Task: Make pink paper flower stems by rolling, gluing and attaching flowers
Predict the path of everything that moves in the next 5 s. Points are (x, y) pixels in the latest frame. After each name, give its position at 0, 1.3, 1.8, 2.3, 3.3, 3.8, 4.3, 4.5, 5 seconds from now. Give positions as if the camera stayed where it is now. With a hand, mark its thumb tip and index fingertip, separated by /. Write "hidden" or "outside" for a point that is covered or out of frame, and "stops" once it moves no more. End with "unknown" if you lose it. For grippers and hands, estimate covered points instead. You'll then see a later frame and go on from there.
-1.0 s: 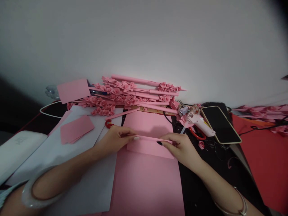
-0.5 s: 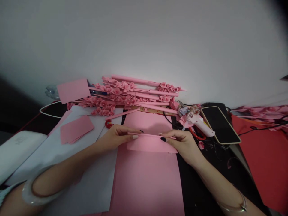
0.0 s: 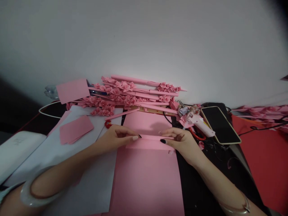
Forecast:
pink paper sheet rolled into a tube: (151, 143) (148, 145) (148, 150) (150, 148) (152, 145) (138, 139) (138, 139) (138, 141) (139, 147)
white hot glue gun: (196, 119) (196, 119) (196, 119) (196, 119) (196, 119) (195, 117) (202, 113) (207, 110) (196, 116)
pink and white paper scraps: (184, 122) (184, 122) (184, 122) (184, 122) (184, 122) (184, 122) (187, 114) (190, 109) (184, 120)
left hand: (137, 138)/(139, 138) (140, 143)/(144, 139) (144, 149)/(143, 153) (144, 146)/(133, 152) (141, 147)/(143, 150) (136, 137)/(147, 134) (134, 140)/(144, 132) (135, 141)/(143, 131) (138, 148)/(144, 137)
right hand: (162, 141)/(161, 134) (158, 144)/(155, 141) (152, 148)/(151, 152) (158, 144)/(170, 155) (166, 136)/(168, 143) (199, 128)/(204, 118) (204, 123)/(205, 114) (205, 122)/(206, 113) (199, 131)/(191, 122)

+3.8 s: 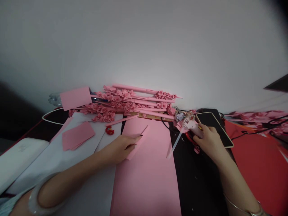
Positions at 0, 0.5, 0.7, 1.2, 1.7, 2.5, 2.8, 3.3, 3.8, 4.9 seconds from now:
pink paper sheet rolled into a tube: (138, 144) (137, 144) (137, 147) (139, 152) (139, 152) (138, 153) stops
white hot glue gun: (190, 123) (196, 119) (200, 117) (190, 122) (185, 125) (162, 137) (162, 137) (162, 137) (161, 138) (189, 125)
pink and white paper scraps: (180, 126) (182, 121) (184, 116) (179, 127) (172, 128) (155, 143) (155, 145) (156, 145) (155, 146) (174, 143)
left hand: (136, 143)/(145, 139) (134, 145)/(143, 138) (135, 146)/(142, 137) (137, 154)/(143, 142) (137, 153)/(143, 146) (140, 149)/(151, 143) (136, 156)/(153, 144) (135, 157)/(153, 145) (134, 157)/(152, 143) (134, 157)/(153, 143)
right hand: (195, 133)/(199, 123) (198, 129)/(199, 120) (199, 127)/(199, 119) (194, 136)/(186, 128) (191, 136)/(186, 123) (174, 145)/(167, 132) (173, 145)/(166, 132) (174, 146)/(166, 133) (173, 146)/(165, 133) (181, 134)/(182, 130)

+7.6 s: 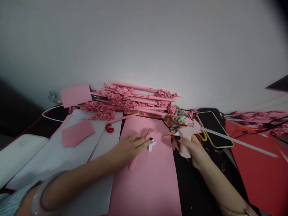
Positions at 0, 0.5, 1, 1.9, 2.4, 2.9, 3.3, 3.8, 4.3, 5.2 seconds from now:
white hot glue gun: (184, 129) (175, 135) (169, 138) (213, 120) (243, 124) (222, 121) (172, 136) (167, 138) (167, 140) (164, 146)
pink and white paper scraps: (151, 142) (151, 145) (151, 148) (183, 125) (173, 130) stops
right hand: (177, 137)/(174, 134) (171, 146)/(165, 140) (166, 147)/(162, 142) (198, 124)/(200, 120) (218, 122)/(221, 118) (204, 123)/(203, 121) (168, 141)/(172, 152) (163, 143)/(167, 155) (163, 146)/(168, 157) (163, 154)/(169, 164)

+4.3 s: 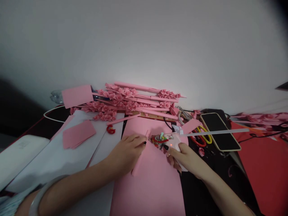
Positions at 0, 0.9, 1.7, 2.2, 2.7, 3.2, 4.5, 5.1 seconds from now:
white hot glue gun: (170, 142) (167, 149) (163, 159) (161, 165) (171, 143) (171, 135) stops
right hand: (166, 149)/(171, 161) (166, 157)/(173, 168) (163, 168)/(173, 182) (163, 176)/(174, 190) (168, 149)/(175, 161) (166, 141)/(171, 153) (166, 140)/(170, 152) (166, 141)/(169, 150)

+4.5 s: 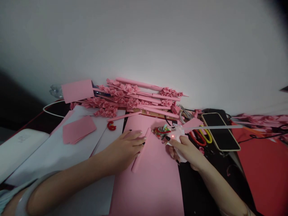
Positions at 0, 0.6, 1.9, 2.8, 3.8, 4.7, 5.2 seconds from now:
white hot glue gun: (172, 133) (172, 135) (171, 137) (170, 138) (170, 143) (169, 145) (167, 148)
right hand: (167, 138)/(171, 151) (167, 139)/(169, 148) (167, 142)/(170, 148) (168, 144)/(171, 150) (166, 149)/(170, 154) (165, 153)/(170, 161) (165, 157)/(172, 167)

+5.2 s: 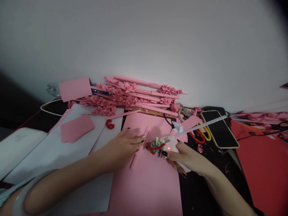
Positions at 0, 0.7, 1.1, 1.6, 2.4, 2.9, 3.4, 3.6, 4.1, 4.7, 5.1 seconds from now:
white hot glue gun: (166, 145) (163, 150) (163, 150) (162, 154) (160, 158) (159, 161) (159, 161) (158, 162) (162, 154) (164, 150) (170, 135)
right hand: (164, 154)/(171, 164) (163, 158)/(172, 168) (163, 160)/(172, 170) (163, 165)/(172, 174) (161, 170)/(166, 174) (162, 172)/(166, 175) (160, 172)/(163, 175) (161, 173)/(164, 175) (165, 163)/(172, 171) (164, 160)/(172, 169) (165, 142)/(170, 154)

